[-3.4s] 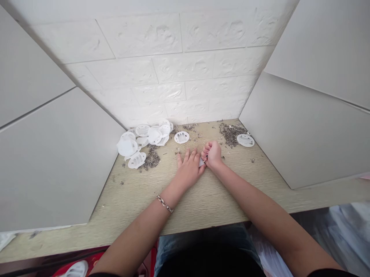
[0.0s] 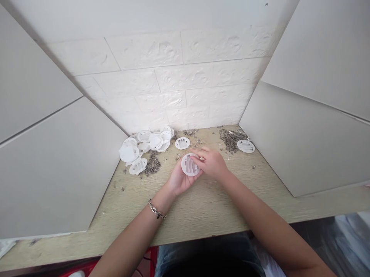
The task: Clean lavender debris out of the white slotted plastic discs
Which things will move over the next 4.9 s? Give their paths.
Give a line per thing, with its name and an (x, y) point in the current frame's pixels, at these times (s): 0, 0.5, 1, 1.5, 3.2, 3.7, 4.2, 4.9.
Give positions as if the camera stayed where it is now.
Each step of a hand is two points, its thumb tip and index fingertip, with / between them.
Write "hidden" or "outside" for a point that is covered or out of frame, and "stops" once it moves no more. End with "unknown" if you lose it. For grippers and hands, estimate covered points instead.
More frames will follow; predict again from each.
white slotted plastic disc: (190, 164) (190, 163) (186, 160) (186, 161) (190, 153) hidden hidden (193, 157)
thin wooden stick: (200, 158) (197, 162) (193, 166) (201, 152) (195, 149) hidden hidden hidden
left hand: (188, 156)/(196, 155) (190, 155)/(195, 158) (185, 155)/(193, 154) (178, 152)/(187, 151) (192, 152)/(194, 150) (195, 150)/(197, 151) (191, 149)/(193, 151) (192, 147)/(195, 148)
right hand: (191, 157)/(188, 150) (190, 161)/(188, 155) (187, 164)/(185, 166) (199, 152)/(200, 158) (191, 155)/(189, 162) (192, 153)/(188, 156) (193, 154)/(189, 160) (196, 155)/(194, 159)

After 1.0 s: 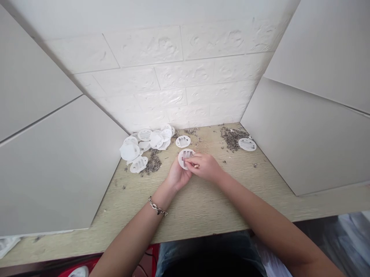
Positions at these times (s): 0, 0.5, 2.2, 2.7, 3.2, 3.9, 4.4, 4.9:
white slotted plastic disc: (187, 158) (186, 160) (191, 152) hidden hidden (194, 156) (191, 155) (189, 154)
thin wooden stick: (194, 165) (202, 150) (195, 148) hidden hidden hidden hidden hidden
left hand: (185, 153)/(193, 153) (178, 150)/(188, 149) (193, 150)/(194, 148) (195, 149)/(198, 149) (192, 148)/(194, 150) (192, 145)/(196, 147) (188, 147)/(192, 147) (186, 146)/(190, 147)
right hand: (188, 162)/(186, 165) (199, 150)/(200, 157) (192, 154)/(190, 161) (192, 151)/(188, 154) (193, 152)/(190, 159) (196, 153)/(194, 157) stops

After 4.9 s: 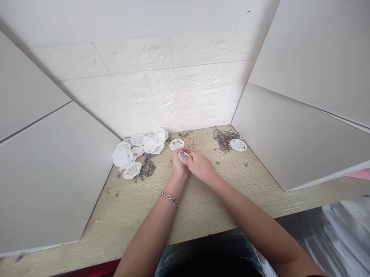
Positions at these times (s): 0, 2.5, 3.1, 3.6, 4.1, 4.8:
white slotted plastic disc: (183, 157) (186, 157) (186, 157) (179, 155) (173, 154) (188, 168)
thin wooden stick: hidden (194, 148) (195, 148) (202, 151) (203, 147) (203, 143)
left hand: (180, 149)/(184, 150) (181, 144)/(185, 144) (183, 146)/(190, 145) (174, 145)/(181, 144) (166, 146)/(174, 143) (197, 150)/(191, 158)
right hand: (188, 156)/(187, 160) (194, 147)/(191, 154) (192, 152)/(191, 151) (202, 157)/(201, 158) (201, 155)/(203, 154) (199, 145)/(197, 151)

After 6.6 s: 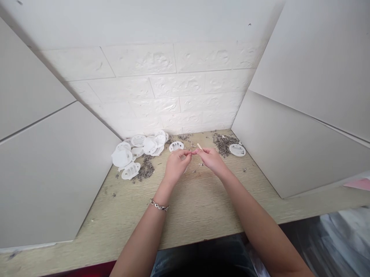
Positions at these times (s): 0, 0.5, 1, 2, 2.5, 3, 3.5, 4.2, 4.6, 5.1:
white slotted plastic disc: hidden hidden hidden hidden (164, 154) (168, 156) (172, 156) (191, 153) (193, 158) (193, 163)
thin wooden stick: (200, 148) (199, 149) (198, 150) (198, 148) (186, 161) (188, 164) (188, 164) hidden hidden hidden
left hand: (190, 155)/(193, 154) (189, 155)/(192, 155) (193, 154)/(191, 157) (193, 153)/(190, 159) (158, 146)/(161, 148) (162, 149)/(168, 145) (164, 145)/(174, 144) (193, 157)/(189, 146) (194, 154)/(189, 144) (194, 153)/(196, 151)
right hand: (196, 149)/(192, 154) (195, 151)/(192, 157) (193, 151)/(196, 159) (194, 149)/(195, 157) (189, 162)/(188, 164) (197, 171)/(201, 175) (195, 161)/(193, 163) (199, 145)/(200, 146) (197, 148)/(197, 146) (193, 153)/(191, 151)

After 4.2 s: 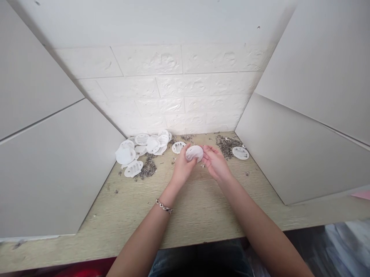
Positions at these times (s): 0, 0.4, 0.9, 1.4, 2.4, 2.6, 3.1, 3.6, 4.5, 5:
white slotted plastic disc: (194, 153) (196, 159) stops
left hand: (196, 157)/(193, 146) (198, 155)/(193, 144) (197, 154)/(199, 151) (195, 151)/(198, 151) (184, 149)/(195, 149) (184, 150)/(194, 149) (182, 150)/(195, 148) (185, 150)/(196, 149) (182, 149)/(196, 149) (180, 150)/(195, 149)
right hand: (203, 146)/(204, 147) (201, 149)/(200, 146) (197, 154)/(195, 151) (197, 152)/(195, 150) (195, 154)/(191, 152) (195, 154)/(192, 151) (195, 156)/(191, 154) stops

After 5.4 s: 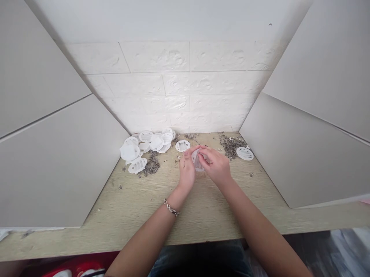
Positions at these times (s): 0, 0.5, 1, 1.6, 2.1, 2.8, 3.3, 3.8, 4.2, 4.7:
white slotted plastic disc: (198, 160) (199, 160) (203, 164) (198, 159) (190, 154) (199, 159) (201, 161) (201, 163) (201, 162) (199, 160)
thin wooden stick: hidden hidden hidden hidden (197, 162) (208, 155) stops
left hand: (186, 150)/(200, 147) (186, 149)/(199, 146) (193, 149)/(206, 151) (195, 148)/(197, 148) (186, 144)/(189, 145) (195, 150)/(198, 148) (197, 152)/(201, 151) (197, 152)/(202, 151) (198, 152)/(203, 151) (194, 150)/(198, 149)
right hand: (201, 155)/(197, 153) (201, 153)/(197, 153) (201, 158)/(198, 154) (205, 149)/(202, 151) (207, 161)/(204, 163) (202, 154)/(202, 154) (201, 156)/(201, 153) (203, 154)/(203, 156) (203, 154)/(202, 152) (200, 155)/(197, 152)

